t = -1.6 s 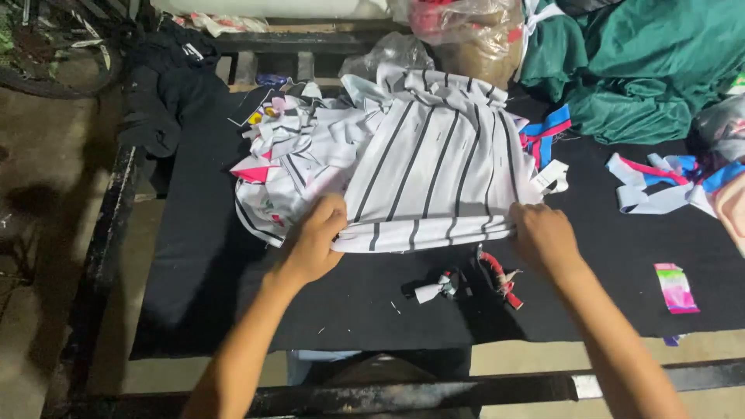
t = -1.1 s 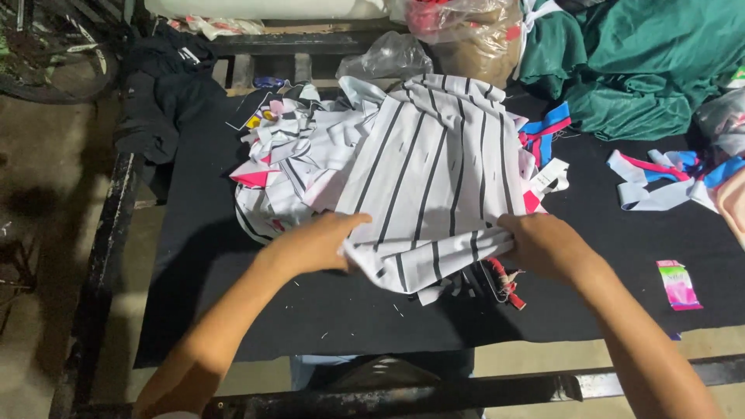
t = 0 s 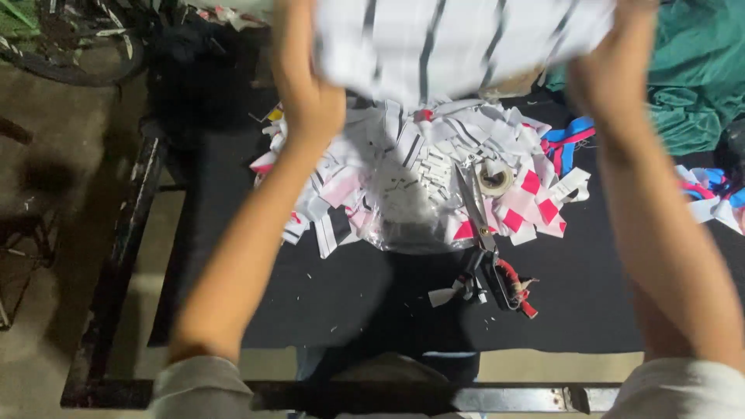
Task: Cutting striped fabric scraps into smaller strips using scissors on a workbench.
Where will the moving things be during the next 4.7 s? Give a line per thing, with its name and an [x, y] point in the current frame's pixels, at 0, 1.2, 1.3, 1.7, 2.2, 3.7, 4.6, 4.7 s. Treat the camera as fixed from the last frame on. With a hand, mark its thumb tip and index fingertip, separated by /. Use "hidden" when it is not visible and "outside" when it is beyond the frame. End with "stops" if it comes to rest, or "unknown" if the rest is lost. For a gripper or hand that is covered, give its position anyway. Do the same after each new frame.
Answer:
white fabric panel with black stripes: [454, 41] [427, 164] [426, 165] [421, 167] [423, 165] [426, 173] [427, 112] [423, 130]
left hand: [324, 28]/outside [365, 245]/[372, 214] [363, 223]/[356, 202] [380, 226]/[351, 208] [365, 214]/[338, 195] [392, 236]/[378, 240] [366, 141]/[365, 127] [378, 168]/[364, 161]
right hand: [578, 7]/outside [518, 252]/[515, 212] [517, 247]/[517, 209] [526, 222]/[515, 212] [515, 235]/[520, 224] [530, 238]/[540, 222] [528, 120]/[524, 112] [520, 148]/[513, 137]

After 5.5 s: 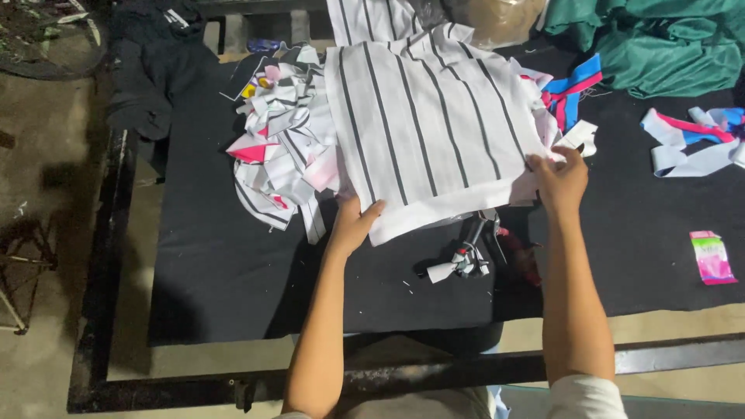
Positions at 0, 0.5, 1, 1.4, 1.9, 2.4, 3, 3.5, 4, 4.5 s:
white fabric panel with black stripes: [428, 122] [425, 119] [423, 114] [417, 116] [416, 118] [416, 118] [420, 115] stops
large scissors with cloth-wrapped handles: [489, 227] [489, 227] [480, 212] [471, 218] [466, 235] [508, 290] [454, 261] [409, 217] [419, 212] [386, 210]
left hand: [383, 202]/[378, 196] [380, 196]/[363, 211] [390, 178]/[377, 191] [383, 182]/[379, 192] [373, 178]/[367, 177] [376, 186]/[357, 168] [363, 175]/[351, 184] [387, 169]/[365, 174] [372, 167]/[357, 175] [363, 163]/[355, 171]
right hand: [534, 156]/[555, 149] [503, 274]/[520, 253] [470, 259]/[502, 241] [471, 262]/[498, 227] [477, 267]/[492, 231] [534, 379]/[530, 366] [489, 337]/[454, 307] [473, 294]/[431, 258] [441, 296]/[421, 254] [419, 301]/[396, 254]

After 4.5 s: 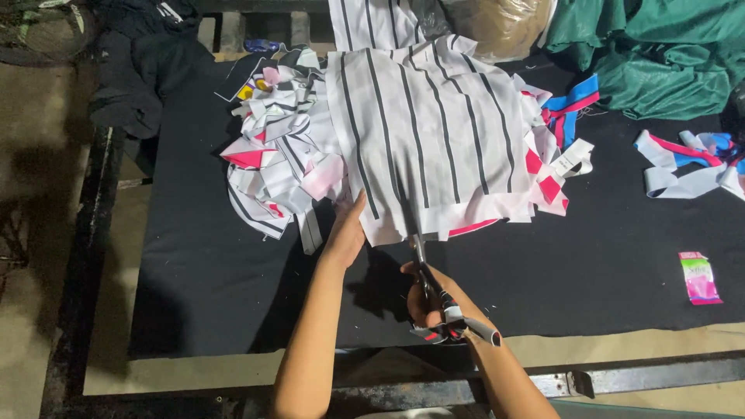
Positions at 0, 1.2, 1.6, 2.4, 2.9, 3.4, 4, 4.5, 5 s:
white fabric panel with black stripes: [424, 128] [424, 126] [420, 128] [449, 145] [536, 203] [451, 40] [358, 162] [357, 159] [477, 189]
large scissors with cloth-wrapped handles: [418, 254] [416, 250] [418, 246] [575, 293] [737, 341] [706, 127] [524, 196] [564, 195] [732, 215]
left hand: [369, 179]/[358, 184] [399, 199]/[384, 189] [377, 198]/[371, 185] [482, 275]/[487, 271] [400, 98]/[398, 96] unknown
right hand: [425, 324]/[400, 272] [430, 337]/[398, 263] [418, 320]/[405, 255] [559, 297]/[564, 274] [739, 312]/outside [669, 129]/[699, 97] [477, 218]/[494, 200] [532, 226]/[540, 204] [731, 220]/outside

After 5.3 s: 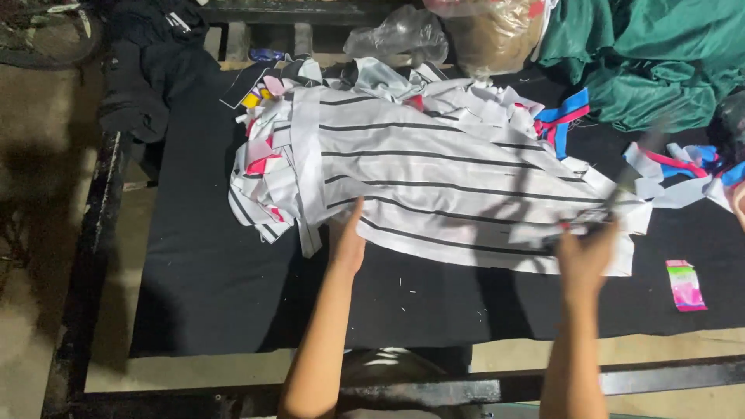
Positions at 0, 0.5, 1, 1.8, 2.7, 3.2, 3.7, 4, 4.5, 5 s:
white fabric panel with black stripes: [454, 180] [450, 188] [463, 156] [483, 158] stops
large scissors with cloth-wrapped handles: [611, 204] [482, 221] [622, 113] [569, 203] [425, 316] [406, 284] stops
left hand: [357, 197]/[357, 194] [296, 200]/[285, 201] [359, 92]/[354, 84] [380, 207]/[377, 211] [386, 204]/[384, 205] [387, 206]/[387, 212] [382, 208]/[379, 201] [382, 207]/[371, 205] [381, 207]/[387, 211] [382, 205]/[392, 202]
right hand: [561, 220]/[603, 212] [477, 265]/[497, 231] [582, 148]/[617, 123] [541, 213]/[550, 209] [440, 363]/[408, 334] [402, 335]/[393, 307] [403, 338]/[392, 306] [407, 342]/[391, 308] [408, 344]/[390, 306] [389, 335]/[390, 304]

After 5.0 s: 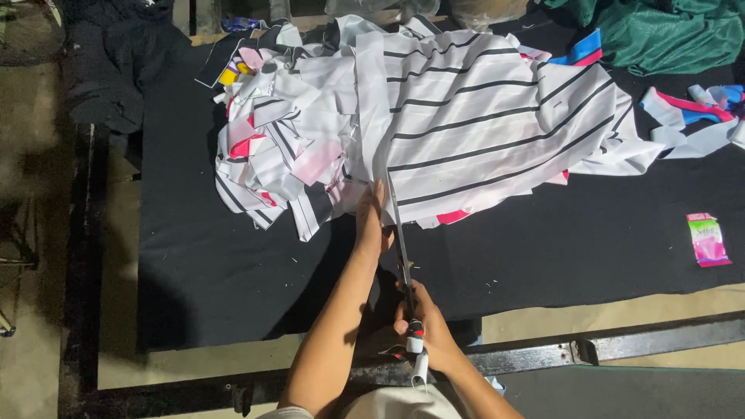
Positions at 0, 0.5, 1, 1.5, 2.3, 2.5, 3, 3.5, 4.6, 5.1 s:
right hand: [393, 319]/[394, 285] [383, 317]/[400, 278] [392, 315]/[394, 285] [402, 318]/[394, 285] [402, 313]/[396, 294] [403, 314]/[396, 293] [415, 326]/[395, 285] [415, 322]/[395, 286] [403, 311]/[396, 292] [422, 327]/[395, 295]

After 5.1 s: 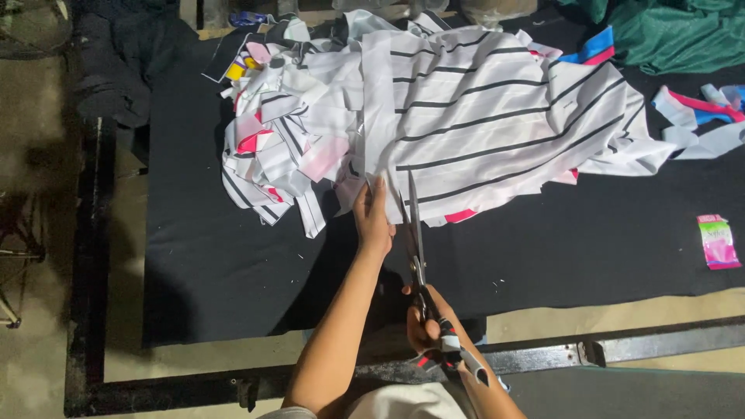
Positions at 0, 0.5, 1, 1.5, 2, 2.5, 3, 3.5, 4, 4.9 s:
large scissors with cloth-wrapped handles: [418, 265] [412, 264] [411, 251] [414, 247] [414, 239] [413, 233] [413, 232] [414, 231] [413, 233] [431, 305]
left hand: [379, 178]/[386, 183] [377, 180]/[380, 183] [382, 183]/[372, 182] [385, 183]/[395, 185] [384, 182]/[393, 200] [383, 181]/[392, 201] [386, 183]/[394, 200] [388, 184]/[396, 203] [388, 183]/[395, 202] [373, 179]/[364, 179]
right hand: [429, 325]/[400, 292] [423, 330]/[399, 291] [410, 307]/[399, 280] [417, 311]/[401, 278] [407, 291]/[400, 264] [407, 282]/[399, 262] [407, 285]/[398, 261] [407, 283]/[400, 263] [401, 281]/[396, 265] [451, 361]/[425, 330]

